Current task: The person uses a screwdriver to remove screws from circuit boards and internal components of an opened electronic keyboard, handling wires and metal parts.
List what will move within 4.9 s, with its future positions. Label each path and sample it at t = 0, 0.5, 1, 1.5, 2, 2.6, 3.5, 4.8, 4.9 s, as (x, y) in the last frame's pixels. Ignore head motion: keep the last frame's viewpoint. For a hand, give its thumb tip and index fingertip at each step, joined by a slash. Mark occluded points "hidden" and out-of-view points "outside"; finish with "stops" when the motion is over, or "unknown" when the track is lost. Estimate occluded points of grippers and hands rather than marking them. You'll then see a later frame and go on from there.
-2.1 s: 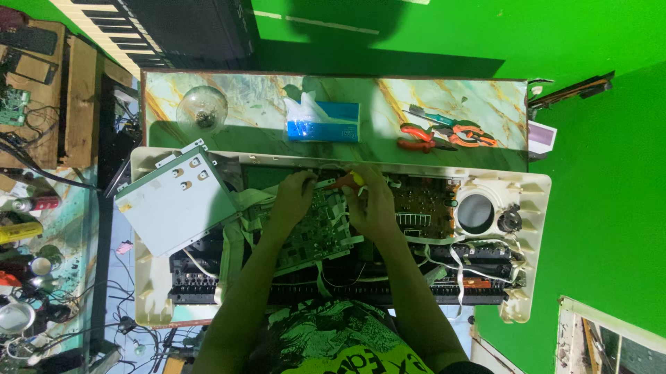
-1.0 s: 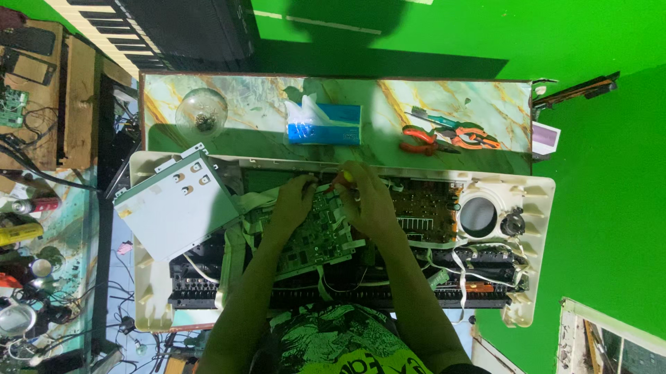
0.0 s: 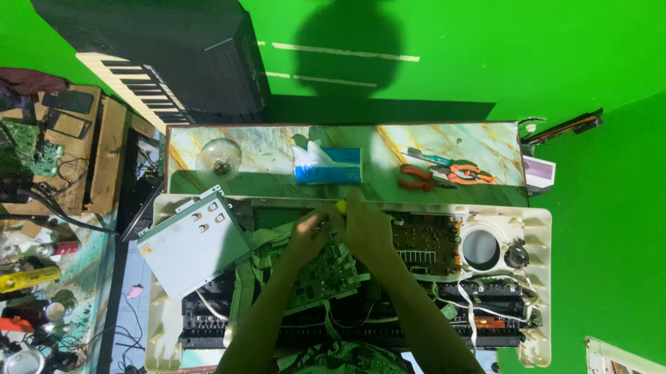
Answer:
red screwdriver with yellow cap: (339, 210) (340, 213) (328, 221) (324, 224) (319, 225) (324, 221) (327, 210) (321, 216) (323, 210)
left hand: (330, 225)/(331, 215) (332, 230)/(336, 216) (328, 241)/(333, 215) (324, 232)/(331, 215) (320, 224)/(321, 219) (326, 228)/(328, 207) stops
right hand: (330, 208)/(351, 202) (330, 212)/(345, 203) (330, 220)/(335, 209) (322, 219)/(332, 208) (316, 216)/(322, 202) (330, 213)/(332, 199) (324, 215)/(328, 190) (319, 214)/(311, 200) (322, 214)/(317, 186)

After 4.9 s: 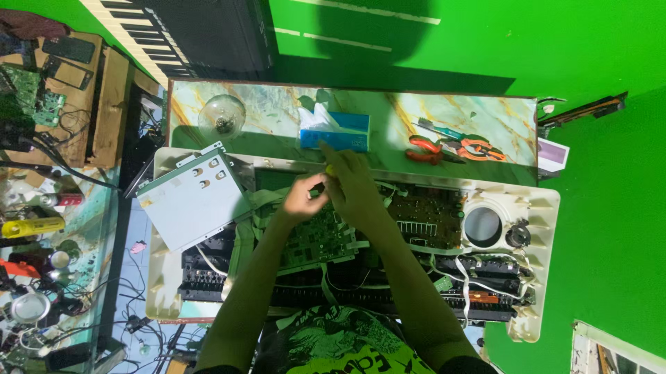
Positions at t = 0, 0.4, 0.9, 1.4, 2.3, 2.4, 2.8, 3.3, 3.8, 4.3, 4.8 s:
red screwdriver with yellow cap: (329, 175) (333, 173) (334, 175) (339, 164) (346, 169) (346, 167) (349, 169) (353, 176) (338, 186) (286, 212) (283, 223)
left hand: (328, 194)/(335, 184) (326, 190)/(331, 178) (337, 188)/(330, 186) (340, 184)/(329, 191) (324, 175)/(323, 183) (326, 173)/(324, 177) (328, 174)/(325, 175) (334, 184)/(318, 190) (292, 217)/(288, 213) (262, 209)/(260, 204) (258, 219)/(255, 216)
right hand: (328, 178)/(324, 148) (331, 180)/(329, 147) (325, 178)/(330, 159) (336, 170)/(335, 142) (347, 167)/(350, 139) (348, 168)/(351, 139) (348, 170)/(351, 141) (358, 168)/(367, 140) (345, 162)/(359, 134) (285, 214)/(284, 194) (278, 225)/(280, 197)

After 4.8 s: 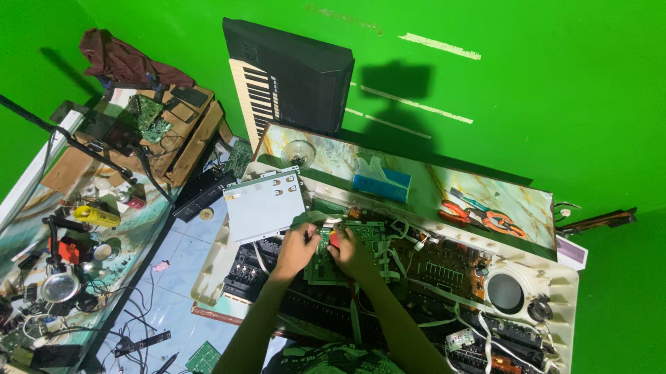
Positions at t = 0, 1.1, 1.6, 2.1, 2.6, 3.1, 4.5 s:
red screwdriver with yellow cap: (336, 241) (351, 238) (351, 238) (351, 238) (351, 238) (351, 238) (355, 256)
clear glass bowl of screws: (298, 155) (308, 152) (324, 157) (342, 167) (343, 167) (334, 172) (334, 172)
left hand: (317, 233)/(314, 232) (302, 156)/(294, 153) (320, 154)/(309, 155) (333, 169)/(326, 165) (335, 165)/(330, 165) (349, 204)/(346, 200) (339, 287)/(344, 269)
right hand: (328, 246)/(336, 223) (312, 159)/(314, 158) (332, 170)/(329, 161) (354, 176)/(353, 171) (354, 176)/(350, 173) (357, 187)/(362, 181) (342, 270)/(357, 268)

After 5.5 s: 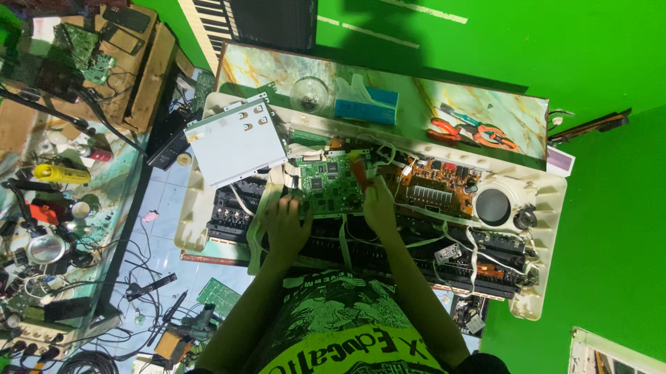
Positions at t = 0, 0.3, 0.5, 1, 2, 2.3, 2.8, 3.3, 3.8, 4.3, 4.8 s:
red screwdriver with yellow cap: (358, 172) (370, 180) (361, 183) (365, 186) (371, 187) (370, 187) (361, 189) (345, 196) (349, 201) (365, 218) (393, 258)
green circuit board on metal bracket: (328, 186) (330, 184) (330, 185) (330, 185) (330, 186) (331, 185) (329, 188) (330, 188) (335, 186) (342, 190) (342, 190)
left hand: (311, 210)/(298, 201) (313, 212)/(297, 199) (316, 212)/(303, 199) (308, 209)/(299, 204) (302, 209)/(292, 209) (303, 210)/(295, 207) (305, 215)/(301, 208) (315, 215)/(307, 207) (327, 215)/(320, 200) (350, 229)/(352, 216) (375, 249)/(375, 240)
right hand: (371, 186)/(368, 178) (366, 191)/(374, 187) (362, 198)/(370, 193) (361, 201)/(369, 200) (365, 198)/(366, 197) (365, 200)/(367, 198) (359, 204)/(365, 201) (346, 209)/(355, 198) (349, 213)/(354, 207) (365, 229)/(371, 214) (381, 267)/(396, 257)

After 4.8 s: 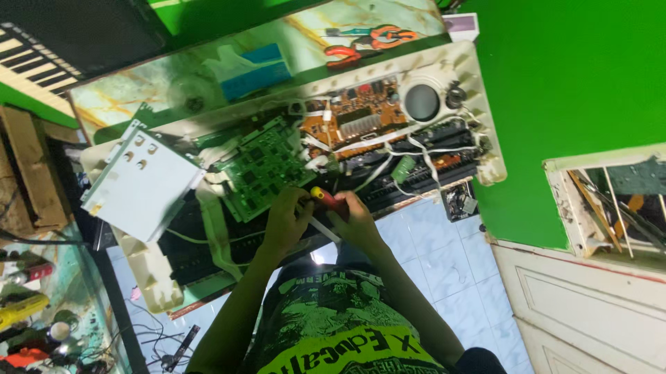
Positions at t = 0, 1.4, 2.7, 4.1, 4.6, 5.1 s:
red screwdriver with yellow cap: (328, 201) (455, 190) (419, 156) (422, 111) (409, 138) (408, 139)
left hand: (312, 204)/(307, 196) (442, 193)/(438, 179) (409, 157)/(406, 148) (393, 134)/(390, 132) (395, 136)/(390, 134) (398, 142)/(394, 136)
right hand: (329, 215)/(336, 199) (457, 203)/(462, 185) (431, 161)/(410, 139) (422, 118)/(420, 114) (412, 149)/(410, 134) (413, 149)/(407, 139)

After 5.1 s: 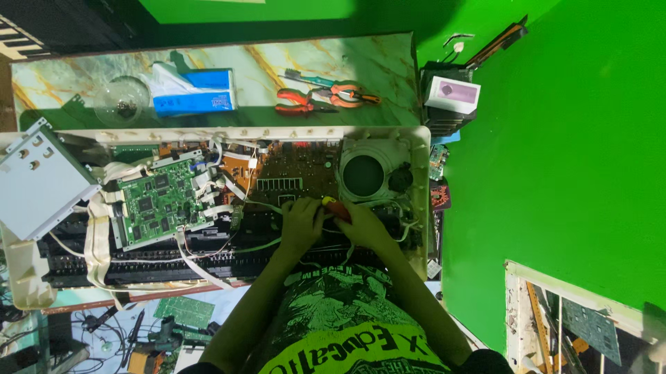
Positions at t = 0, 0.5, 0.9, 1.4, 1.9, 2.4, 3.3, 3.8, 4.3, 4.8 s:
red screwdriver with yellow cap: (337, 209) (340, 197) (360, 170) (369, 166) (365, 176) (363, 177) (358, 176) (352, 180) (350, 177) (343, 179)
left hand: (322, 210)/(320, 202) (330, 209)/(329, 200) (324, 191)/(322, 184) (322, 172)/(322, 166) (328, 171)/(327, 163) (325, 168)/(326, 161) (329, 170)/(330, 165) (331, 174)/(330, 168) (334, 181)/(335, 168) (337, 184)/(343, 177)
right hand: (336, 222)/(338, 207) (336, 208)/(343, 189) (354, 182)/(363, 165) (359, 173)/(362, 158) (373, 168)/(356, 176) (372, 170)/(355, 180) (366, 172)/(350, 179) (355, 175)/(345, 179) (346, 175)/(340, 174) (338, 168)/(351, 156)

